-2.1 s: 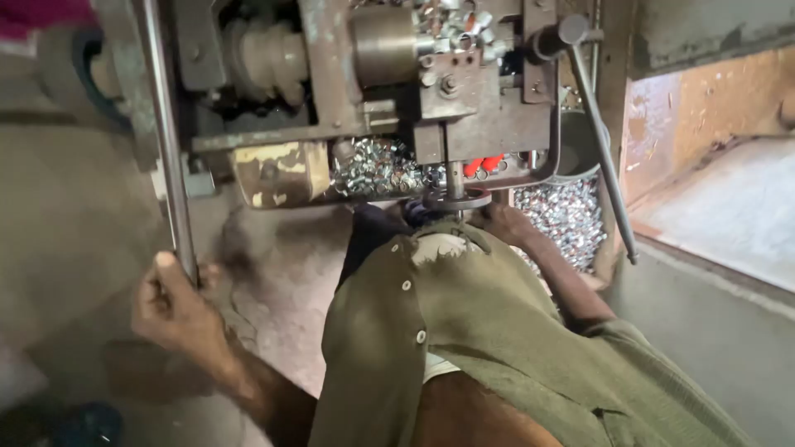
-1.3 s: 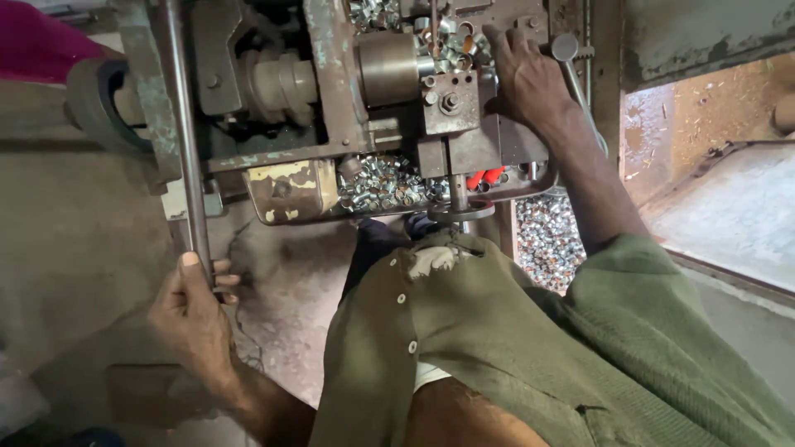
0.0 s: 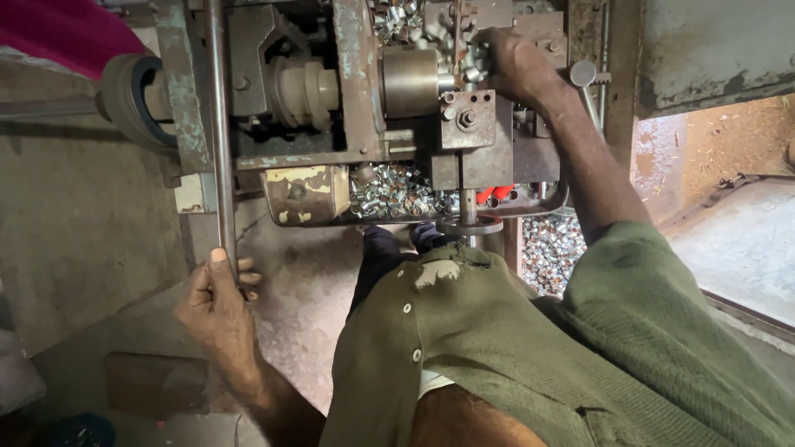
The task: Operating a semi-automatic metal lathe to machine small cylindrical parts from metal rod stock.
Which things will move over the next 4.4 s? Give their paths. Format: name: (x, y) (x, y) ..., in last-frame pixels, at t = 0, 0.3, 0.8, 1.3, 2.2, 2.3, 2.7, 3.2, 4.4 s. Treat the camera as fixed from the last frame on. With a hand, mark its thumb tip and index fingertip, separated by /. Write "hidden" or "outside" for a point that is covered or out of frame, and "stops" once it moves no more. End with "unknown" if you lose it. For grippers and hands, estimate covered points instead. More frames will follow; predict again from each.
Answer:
clump of shiny metal rings and shavings: (467, 60) (442, 36) (406, 15) stops
right hand: (490, 77)/(487, 42) (482, 69)/(474, 45) (471, 66)/(464, 54) (466, 60)/(457, 48) (465, 67)/(454, 54) (483, 43)/(478, 35) outside outside (551, 26)/(507, 79)

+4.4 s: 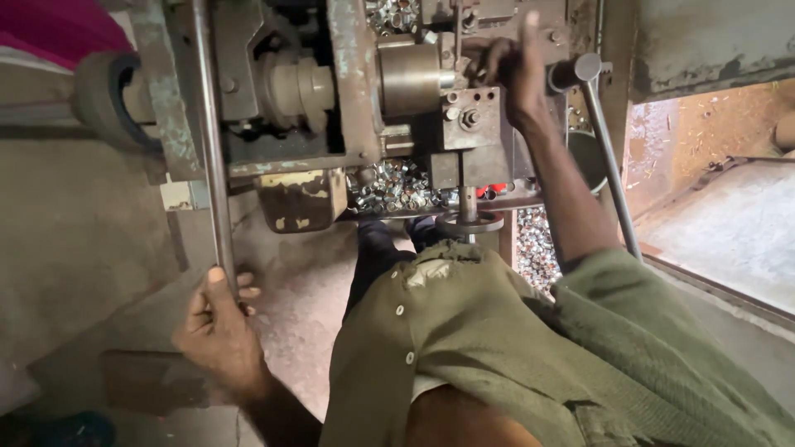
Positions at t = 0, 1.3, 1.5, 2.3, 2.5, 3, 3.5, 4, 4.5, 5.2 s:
long steel collet lever: (211, 147) (209, 158) (210, 158) (208, 157) (206, 158) (198, 156) (232, 163) (175, 35) stops
dark carriage feed lever: (611, 171) (611, 171) (611, 171) (611, 171) (611, 171) (611, 171) (611, 171) (618, 138) (574, 143) (474, 87)
lathe carriage with tool post: (494, 118) (494, 118) (494, 118) (494, 118) (494, 118) (494, 118) (494, 118) (494, 118) (516, 70) outside
left hand: (216, 273)/(232, 273) (247, 272)/(233, 276) (241, 284)/(229, 265) (235, 305)/(207, 248) (227, 304)/(187, 246) (230, 302)/(231, 252) (253, 302)/(272, 244) (245, 233)/(283, 268) (466, 223)/(484, 241) outside
right hand: (541, 22)/(497, 76) (405, 191)/(384, 162) (398, 152)/(391, 123) (386, 134)/(387, 126) (385, 124)/(387, 118) (392, 249)/(395, 232) (466, 305)/(470, 305) (580, 154)/(630, 130) (547, 150)/(562, 160) (456, 107)/(458, 110)

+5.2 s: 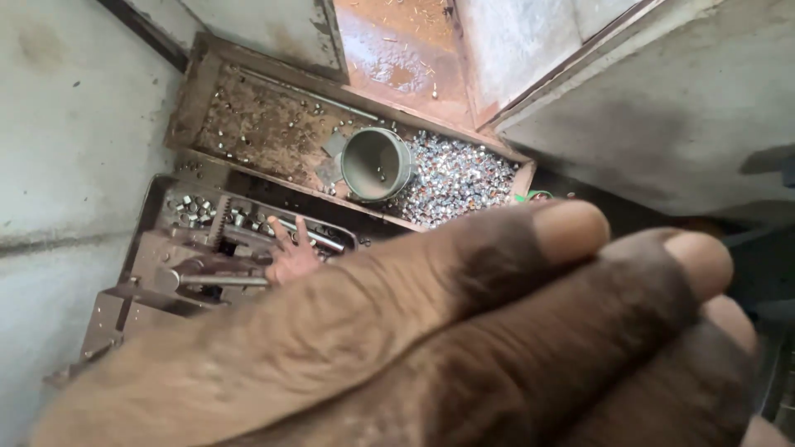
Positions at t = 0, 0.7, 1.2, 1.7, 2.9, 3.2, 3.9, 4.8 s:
dark carriage feed lever: (255, 281) (288, 258) (277, 230) (280, 240) (294, 257) stops
lathe carriage with tool post: (155, 304) (158, 369) (127, 422) (157, 394) (198, 330) stops
short shiny metal tube: (313, 236) (313, 236) (313, 236) (313, 236) (328, 242) (334, 215) (344, 169) (310, 357)
left hand: (514, 364)/(523, 275) (483, 435)/(462, 380) outside outside outside outside outside outside
right hand: (272, 288)/(277, 280) (300, 255)/(313, 243) (296, 233)/(302, 203) (292, 223)/(291, 199) (346, 239)/(330, 238) (341, 207)/(332, 190) (349, 170)/(345, 167) (331, 354)/(322, 334)

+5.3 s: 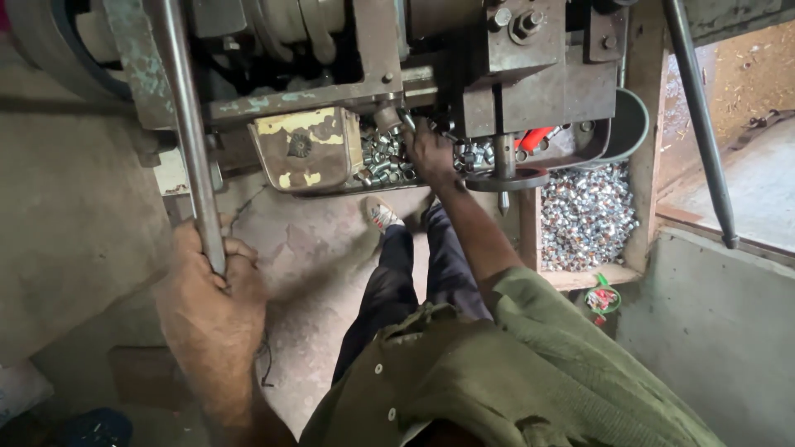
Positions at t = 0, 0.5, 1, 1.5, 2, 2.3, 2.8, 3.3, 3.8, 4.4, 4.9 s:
long steel collet lever: (184, 106) (190, 98) (199, 102) (191, 104) (204, 110) (203, 108) (194, 103) (200, 111) (205, 104) (221, 106) (244, 102)
short shiny metal tube: (414, 130) (413, 125) (412, 120) (411, 116) (446, 121) (444, 119) (441, 116) hidden hidden (435, 125) (458, 172)
left hand: (237, 251)/(225, 221) (232, 236)/(220, 227) (247, 242)/(231, 227) (241, 245)/(226, 229) (242, 246)/(230, 236) (242, 249)/(235, 240) (236, 250)/(229, 231) (240, 260)/(234, 243) (249, 257)/(241, 240) (254, 239)/(246, 224) (262, 232)/(247, 206)
right hand: (417, 138)/(409, 119) (444, 131)/(451, 125) (423, 123)/(421, 110) (409, 132)/(409, 116) (431, 126)/(439, 135) (417, 114)/(425, 121) (429, 126)/(432, 110) (441, 128)/(456, 122) (417, 125)/(428, 124) (428, 131)/(424, 138) (476, 188)/(444, 200)

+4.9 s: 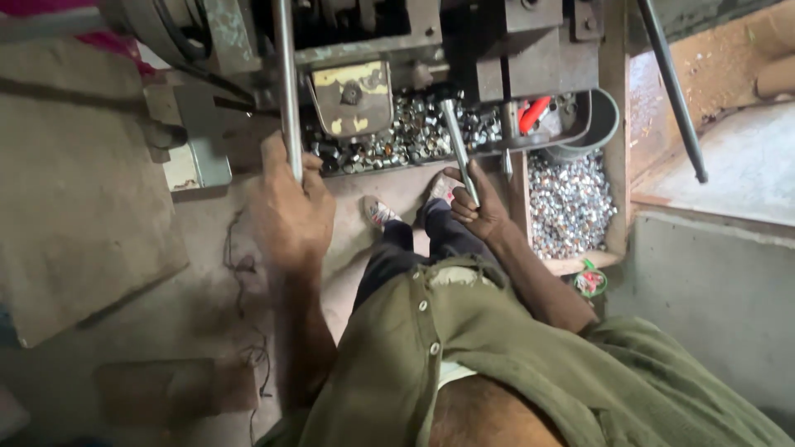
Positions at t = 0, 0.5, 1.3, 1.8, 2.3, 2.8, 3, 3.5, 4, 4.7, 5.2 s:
long steel collet lever: (287, 68) (290, 67) (304, 83) stops
short shiny metal tube: (461, 154) (463, 199) (483, 175) (498, 156) (502, 155) (518, 157) (509, 160) (532, 155) (602, 163) (569, 135) hidden
left hand: (308, 175)/(298, 148) (355, 194)/(317, 166) (464, 191)/(453, 168) (483, 172)/(464, 151) (487, 169)/(472, 152) (501, 174)/(487, 156) (496, 170)/(479, 153) (504, 167)/(489, 149) (447, 174)/(439, 167) (434, 154)/(419, 148) (401, 231)/(396, 227)
right hand: (477, 167)/(449, 179) (479, 235)/(469, 239) (514, 180)/(507, 174) (513, 166)/(510, 151) (528, 163)/(524, 142) (541, 164)/(535, 144) (533, 169)/(538, 150) (549, 165)/(556, 146) (597, 175)/(592, 193) (560, 131)/(564, 127) (550, 202)/(554, 207)

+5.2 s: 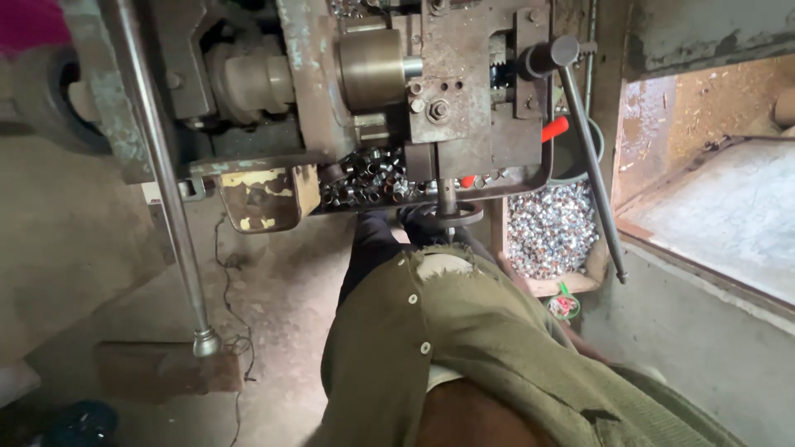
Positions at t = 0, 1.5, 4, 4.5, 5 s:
long steel collet lever: (159, 161) (159, 161) hidden (121, 174) (122, 171)
right hand: (498, 243)/(507, 242) (492, 250)/(495, 235) (421, 244)/(428, 239) (435, 248)/(435, 238) (492, 248)/(485, 250)

